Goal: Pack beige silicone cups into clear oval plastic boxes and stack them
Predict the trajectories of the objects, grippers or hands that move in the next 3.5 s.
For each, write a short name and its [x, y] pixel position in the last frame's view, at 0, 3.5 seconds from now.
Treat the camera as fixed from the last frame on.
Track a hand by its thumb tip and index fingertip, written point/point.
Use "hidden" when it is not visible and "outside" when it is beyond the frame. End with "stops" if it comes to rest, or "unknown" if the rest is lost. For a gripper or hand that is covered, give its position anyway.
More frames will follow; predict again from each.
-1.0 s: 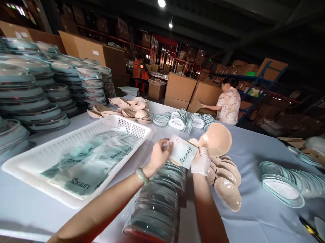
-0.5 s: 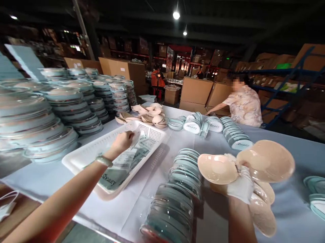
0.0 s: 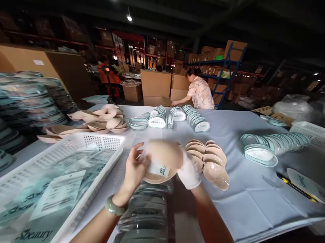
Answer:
beige silicone cup pair: [209, 171] [148, 174]
right hand: [172, 159]/[169, 145] [166, 173]/[162, 156]

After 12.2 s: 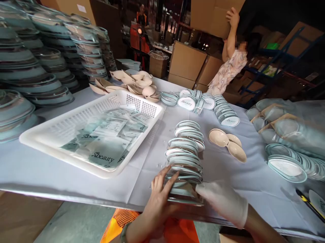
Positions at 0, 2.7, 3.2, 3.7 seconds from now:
stack of clear oval plastic boxes: [184, 181] [191, 184] [192, 171] [189, 189]
left hand: [177, 197]/[179, 172] [195, 168]/[195, 156] [195, 169]/[194, 159] [193, 168]/[192, 159]

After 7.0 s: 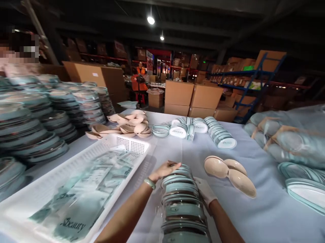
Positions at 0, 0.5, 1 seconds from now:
stack of clear oval plastic boxes: [183, 206] [186, 220] [188, 216]
right hand: [188, 177]/[184, 179] [167, 174]/[173, 174] [198, 195]/[196, 204]

